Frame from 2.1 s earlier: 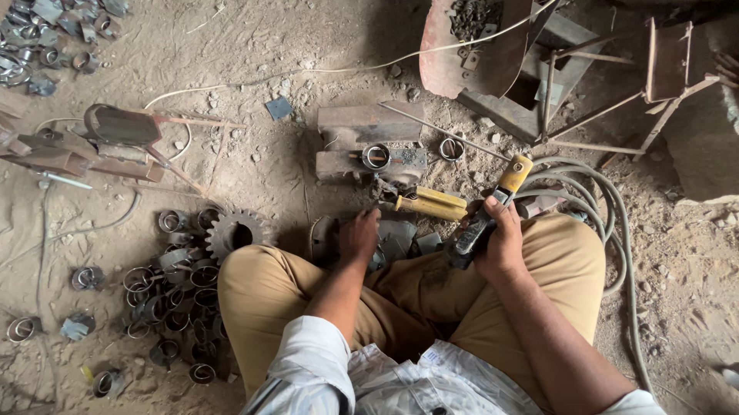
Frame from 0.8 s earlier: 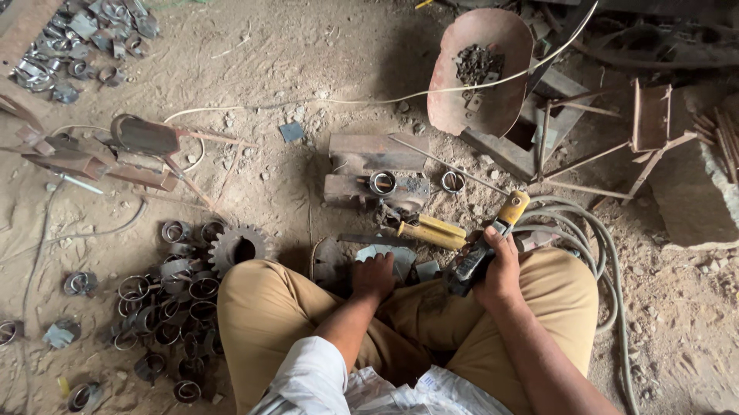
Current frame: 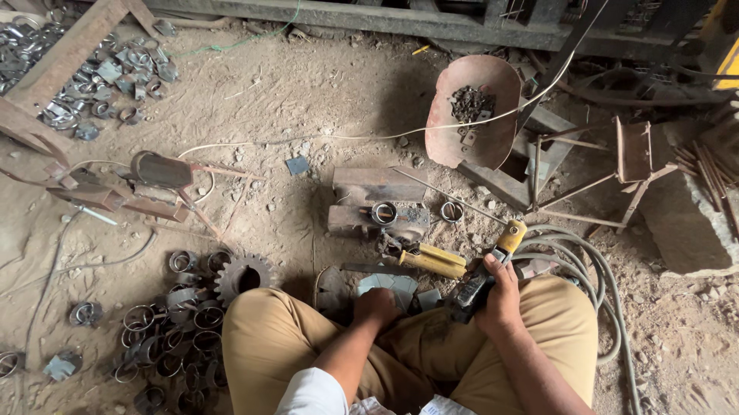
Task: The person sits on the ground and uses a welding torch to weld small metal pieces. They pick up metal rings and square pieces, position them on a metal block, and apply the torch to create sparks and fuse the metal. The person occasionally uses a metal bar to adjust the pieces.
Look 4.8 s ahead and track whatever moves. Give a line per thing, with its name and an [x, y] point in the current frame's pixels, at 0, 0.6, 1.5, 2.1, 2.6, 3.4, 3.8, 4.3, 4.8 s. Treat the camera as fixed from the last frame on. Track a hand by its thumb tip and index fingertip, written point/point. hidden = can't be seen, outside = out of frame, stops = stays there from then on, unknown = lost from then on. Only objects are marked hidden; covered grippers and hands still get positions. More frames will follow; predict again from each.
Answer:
yellow and black welding electrode holder: [490, 267] [490, 265] [493, 266] [496, 267] [506, 274] [509, 295] stops
small square metal plate: hidden [387, 255] [386, 216] stops
left hand: [395, 308]/[391, 305] [379, 251]/[373, 250] [387, 234]/[382, 196] [381, 230]/[381, 200] stops
right hand: [489, 259]/[489, 258] [491, 256]/[489, 255] [493, 256]/[490, 258] [498, 255]/[494, 257] [503, 267]/[505, 261] [499, 290]/[507, 280] stops

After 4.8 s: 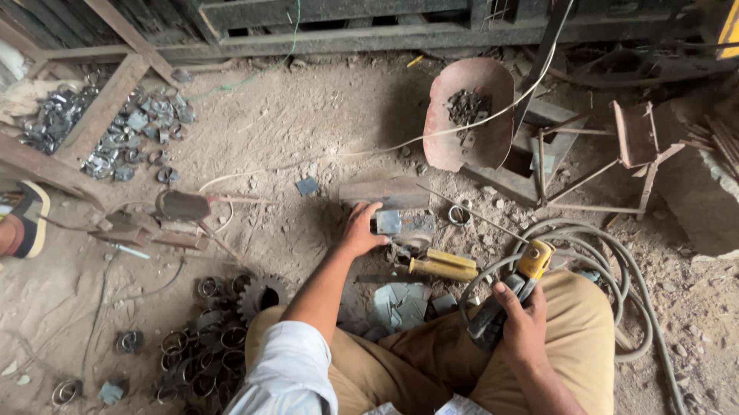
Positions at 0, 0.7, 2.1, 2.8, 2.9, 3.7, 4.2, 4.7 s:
yellow and black welding electrode holder: [514, 290] [495, 287] [484, 288] stops
left hand: [386, 239]/[380, 203] [389, 249]/[383, 215] [378, 248]/[388, 217] stops
right hand: [501, 284]/[511, 271] [469, 293]/[488, 280] [458, 297]/[479, 280] stops

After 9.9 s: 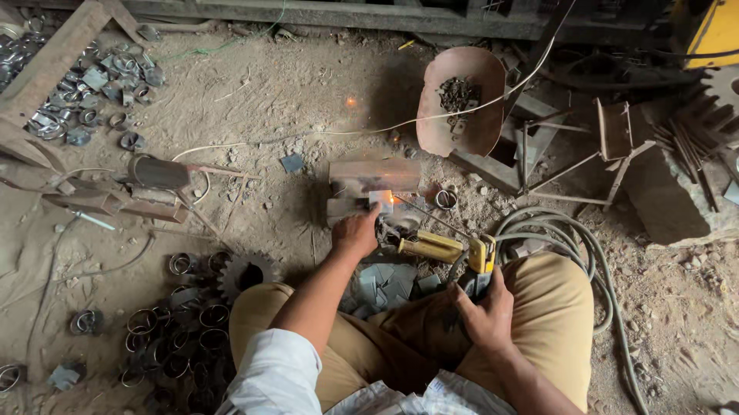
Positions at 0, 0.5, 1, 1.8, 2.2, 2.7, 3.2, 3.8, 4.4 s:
yellow and black welding electrode holder: [477, 274] [475, 275] [484, 277] [485, 279] [467, 284] [435, 295] [434, 297] [435, 298] [441, 300]
left hand: [366, 235]/[377, 204] [364, 235]/[378, 204] [366, 232]/[378, 205] [385, 254]/[367, 221] [413, 258]/[393, 233] [417, 284]/[444, 285] [420, 286]/[447, 288] [424, 286]/[448, 288] [430, 286]/[451, 291]
right hand: [453, 284]/[472, 267] [450, 284]/[468, 271] [459, 284]/[478, 266] [459, 288]/[479, 265] [439, 301]/[460, 271] [413, 318]/[435, 282] [411, 318]/[432, 282] [412, 318]/[432, 281] [414, 318]/[436, 289]

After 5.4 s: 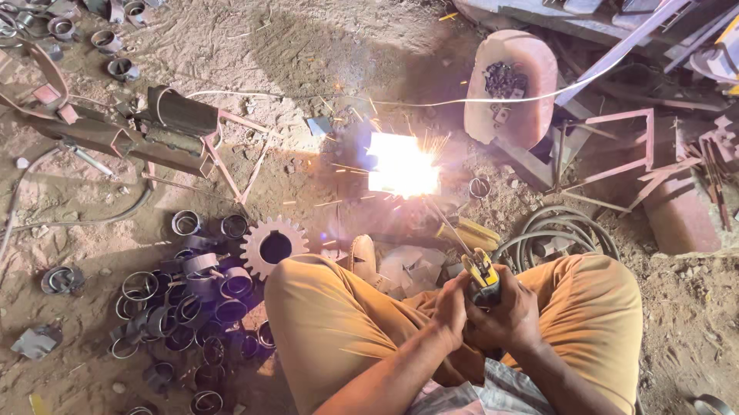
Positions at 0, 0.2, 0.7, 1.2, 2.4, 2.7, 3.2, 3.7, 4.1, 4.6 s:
right hand: [467, 313]/[465, 295] [469, 304]/[491, 275] [467, 303]/[491, 273] [469, 318]/[465, 295] [465, 299]/[486, 278] stops

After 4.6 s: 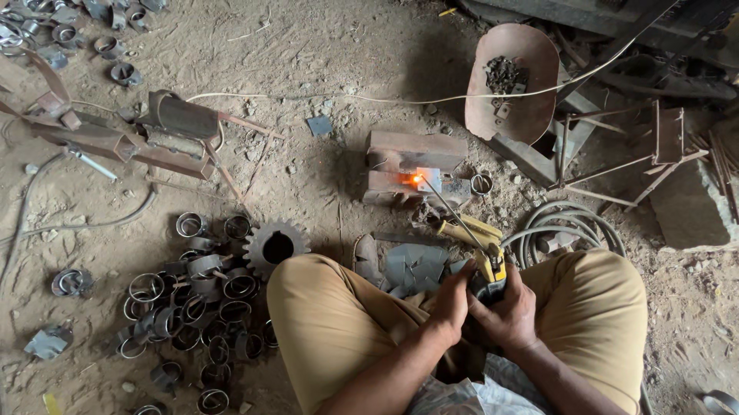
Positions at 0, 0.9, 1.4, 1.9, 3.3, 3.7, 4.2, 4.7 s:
yellow and black welding electrode holder: [491, 277] [502, 261] [509, 262] [506, 265] [512, 259] [505, 259] [530, 241] [534, 241]
small square metal plate: [428, 180] [428, 180] [428, 180] [428, 180] [428, 180] [428, 180] [451, 151] [454, 147]
left hand: [468, 263]/[488, 272] [479, 279]/[484, 285] [488, 280]/[493, 281] [485, 288]/[486, 268] [489, 279]/[490, 267] [465, 256]/[482, 264] [399, 225]/[395, 224] [382, 234]/[380, 230]
right hand: [466, 293]/[493, 274] [478, 271]/[495, 252] [483, 275]/[498, 255] [481, 281]/[495, 258] [486, 275]/[496, 263] [481, 272]/[493, 255] [510, 242]/[519, 238] [512, 243]/[520, 239]

